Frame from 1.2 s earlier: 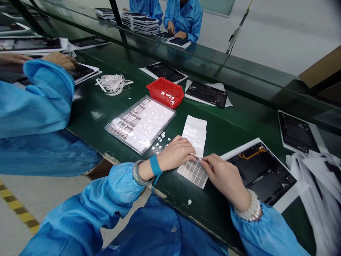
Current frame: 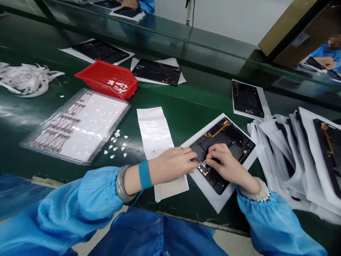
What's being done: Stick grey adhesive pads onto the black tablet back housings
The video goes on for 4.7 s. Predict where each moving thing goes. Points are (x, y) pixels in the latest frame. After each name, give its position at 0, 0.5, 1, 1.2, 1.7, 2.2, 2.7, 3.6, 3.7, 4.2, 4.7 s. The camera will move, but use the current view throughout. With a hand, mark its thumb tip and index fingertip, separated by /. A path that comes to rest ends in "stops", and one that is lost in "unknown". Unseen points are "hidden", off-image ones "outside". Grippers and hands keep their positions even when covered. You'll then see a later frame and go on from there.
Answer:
left hand: (195, 168)/(196, 166) (194, 172)/(196, 166) (197, 176)/(198, 164) (196, 176)/(197, 164) (195, 176)/(203, 164) (199, 164)/(199, 166) (201, 165)/(200, 164) (200, 164)/(203, 162) (200, 167)/(202, 159) (199, 170)/(200, 162) (200, 172)/(199, 161)
right hand: (206, 159)/(208, 165) (206, 158)/(208, 164) (206, 158)/(208, 164) (206, 158)/(208, 164) (206, 158)/(207, 163) (206, 158)/(208, 163) (210, 149)/(213, 156) (211, 149)/(213, 157) (211, 149)/(213, 157) (210, 150)/(213, 157) (213, 148)/(215, 154)

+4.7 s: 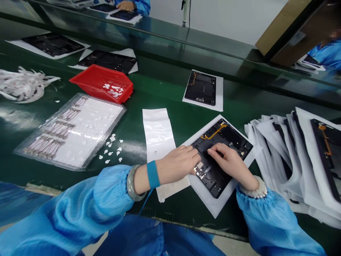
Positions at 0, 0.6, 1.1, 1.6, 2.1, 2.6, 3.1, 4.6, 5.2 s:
white backing sheet of grey adhesive pads: (162, 151) (162, 151) (162, 151) (160, 150) (160, 151) (157, 155) (151, 154) (153, 171) (153, 171)
black tablet housing on white liner: (220, 156) (205, 157) (205, 157) hidden hidden hidden hidden hidden hidden
black tablet housing on white liner: (201, 88) (194, 85) (206, 111) (225, 155) (217, 157) (217, 157) (217, 157) (221, 153) (220, 152)
small grey adhesive pad: hidden hidden hidden hidden hidden (155, 162) (158, 158) (196, 151) (195, 152)
left hand: (196, 176)/(195, 164) (195, 178)/(198, 167) (197, 178)/(198, 168) (165, 190)/(164, 166) (151, 174)/(151, 162) (154, 165)/(153, 167) (158, 165)/(159, 166) (184, 154)/(191, 156) (182, 153)/(188, 156)
right hand: (210, 150)/(211, 157) (209, 88)/(212, 87) unknown

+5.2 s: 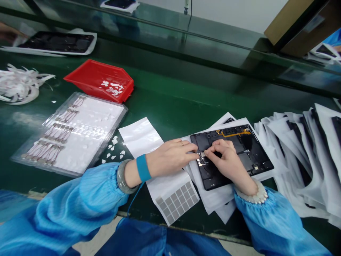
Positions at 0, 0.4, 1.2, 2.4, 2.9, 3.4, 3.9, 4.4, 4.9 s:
black tablet housing on white liner: (232, 156) (232, 156) (237, 157) (232, 156) (225, 157) (213, 159) stops
small wired component: hidden hidden hidden hidden hidden hidden (46, 160) (61, 172) (84, 159)
left hand: (190, 157)/(196, 158) (198, 165)/(202, 156) (202, 160)/(201, 156) (198, 158)/(204, 144) (57, 133)/(64, 132) (53, 125)/(60, 129) (52, 167)/(67, 169) (46, 168)/(63, 156) (51, 149)/(67, 130)
right hand: (205, 151)/(206, 157) (206, 151)/(206, 157) (219, 147)/(216, 148) (219, 149)/(217, 150) unknown

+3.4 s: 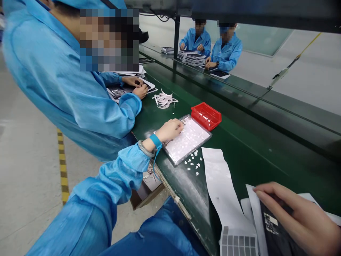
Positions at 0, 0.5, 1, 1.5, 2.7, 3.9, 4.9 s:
black tablet housing on white liner: (296, 233) (296, 233) (296, 233) (296, 233) (327, 249) (320, 244) (314, 232)
small wired component: hidden (195, 149) (190, 157) (205, 158) outside outside hidden
left hand: (181, 128)/(181, 131) (193, 153)/(195, 158) (191, 152)/(193, 149) (190, 143)/(199, 137) outside outside outside

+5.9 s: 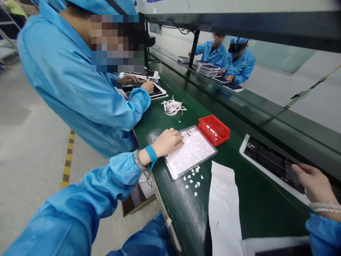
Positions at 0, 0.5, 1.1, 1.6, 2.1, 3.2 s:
black tablet housing on white liner: (285, 252) (285, 252) (285, 252) (285, 252) (285, 252) outside
black tablet housing on white liner: (274, 164) (260, 148) stops
small wired component: hidden (185, 132) (197, 177) (197, 180) (229, 212) outside
left hand: (182, 143)/(181, 144) (186, 134)/(184, 135) (194, 181)/(202, 178) (194, 173)/(195, 171) (231, 213)/(225, 211) outside
right hand: (292, 163)/(294, 162) (221, 177)/(217, 181) (192, 177)/(195, 188) (194, 183)/(199, 198) (226, 216)/(221, 223) outside

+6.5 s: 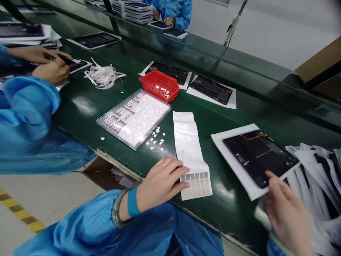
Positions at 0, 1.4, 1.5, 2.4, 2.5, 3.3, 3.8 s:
white backing sheet of grey adhesive pads: (190, 154) (186, 157) (188, 157) (196, 149) stops
small grey adhesive pad: hidden (186, 165) (186, 164) (222, 167) stops
left hand: (188, 181)/(188, 170) (187, 164)/(184, 168) (185, 161)/(186, 166) (215, 168)/(217, 169) (215, 168)/(217, 169) (216, 175)/(221, 168) (218, 178)/(222, 168)

